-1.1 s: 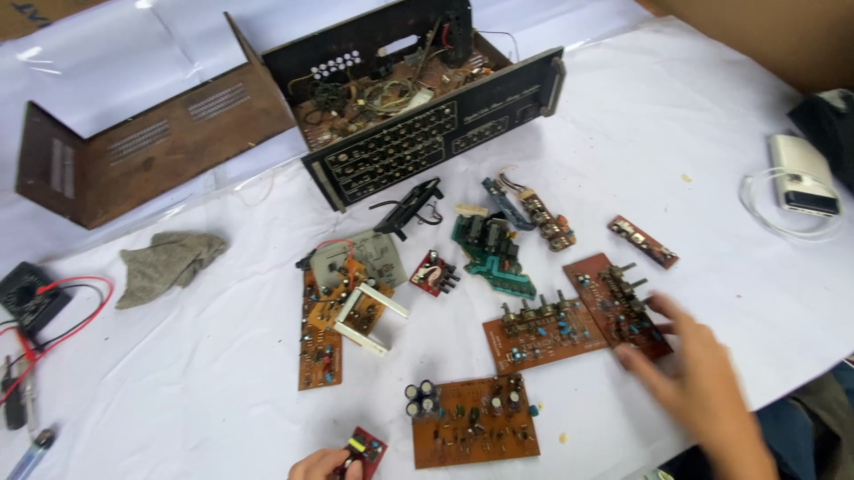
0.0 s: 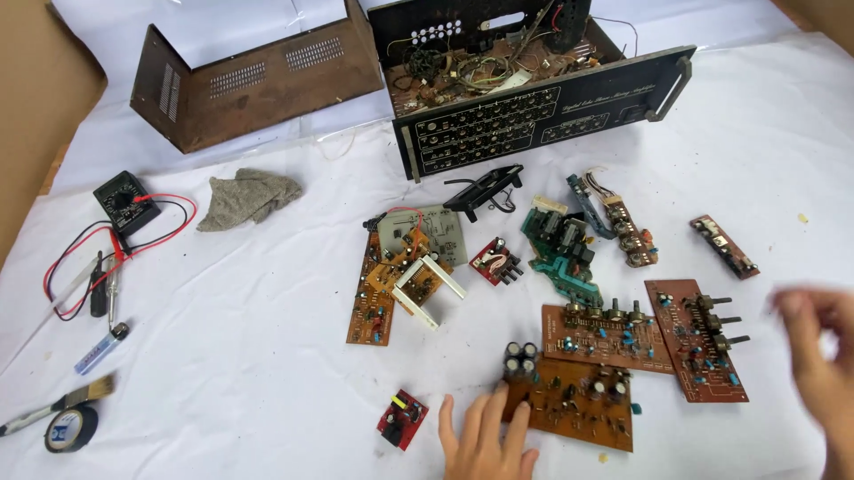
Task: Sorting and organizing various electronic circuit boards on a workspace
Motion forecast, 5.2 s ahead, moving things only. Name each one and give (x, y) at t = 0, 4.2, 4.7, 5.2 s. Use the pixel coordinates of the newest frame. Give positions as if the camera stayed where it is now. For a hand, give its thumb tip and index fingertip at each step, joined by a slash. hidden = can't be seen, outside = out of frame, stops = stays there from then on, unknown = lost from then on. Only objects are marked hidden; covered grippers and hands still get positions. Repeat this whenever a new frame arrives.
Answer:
orange-brown circuit board with large capacitors: (570, 399) (563, 413) (507, 358) (507, 358)
right hand: (791, 297)/(779, 299) (607, 427)/(614, 404) (586, 416)/(589, 396) (685, 355)/(679, 337)

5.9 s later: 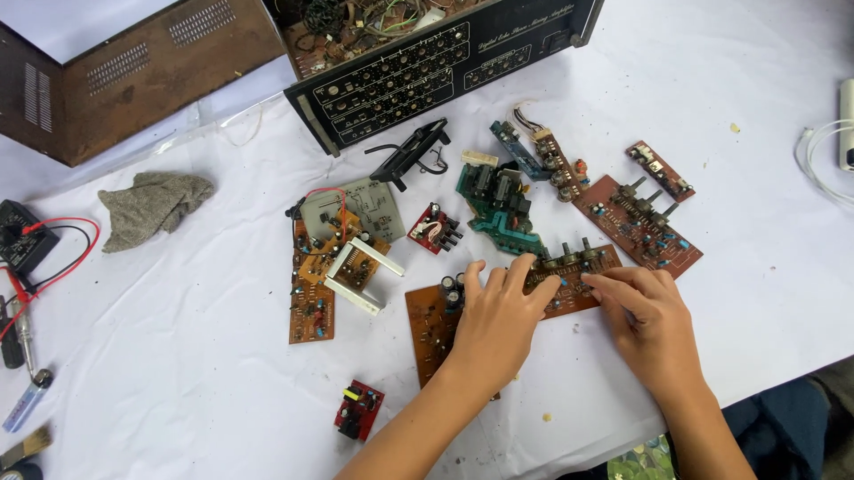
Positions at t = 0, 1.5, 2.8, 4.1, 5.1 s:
blue Arduino Mega board: (518, 149) (518, 149) (518, 149) (518, 149) (529, 134)
left hand: (507, 315)/(548, 283) (532, 312)/(560, 280) (532, 326)/(523, 300) (355, 121)/(348, 92) (381, 157)/(376, 145)
right hand: (604, 293)/(584, 281) (625, 285)/(594, 269) (629, 280)/(626, 274) (639, 268)/(625, 275) (552, 140)/(556, 141)

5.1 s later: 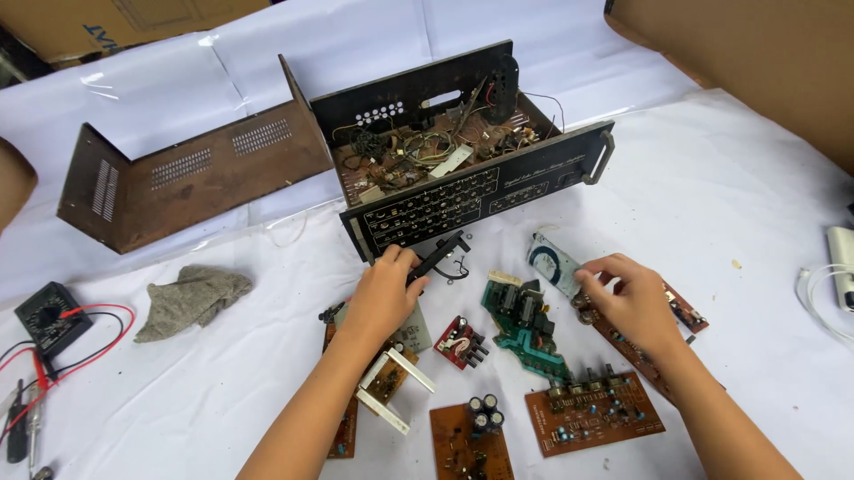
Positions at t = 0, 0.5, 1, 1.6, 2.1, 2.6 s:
blue Arduino Mega board: (556, 267) (615, 376) outside outside outside outside
left hand: (420, 279)/(416, 266) (492, 334)/(481, 287) outside outside outside outside
right hand: (578, 275)/(580, 274) (669, 395)/(667, 394) outside outside outside outside

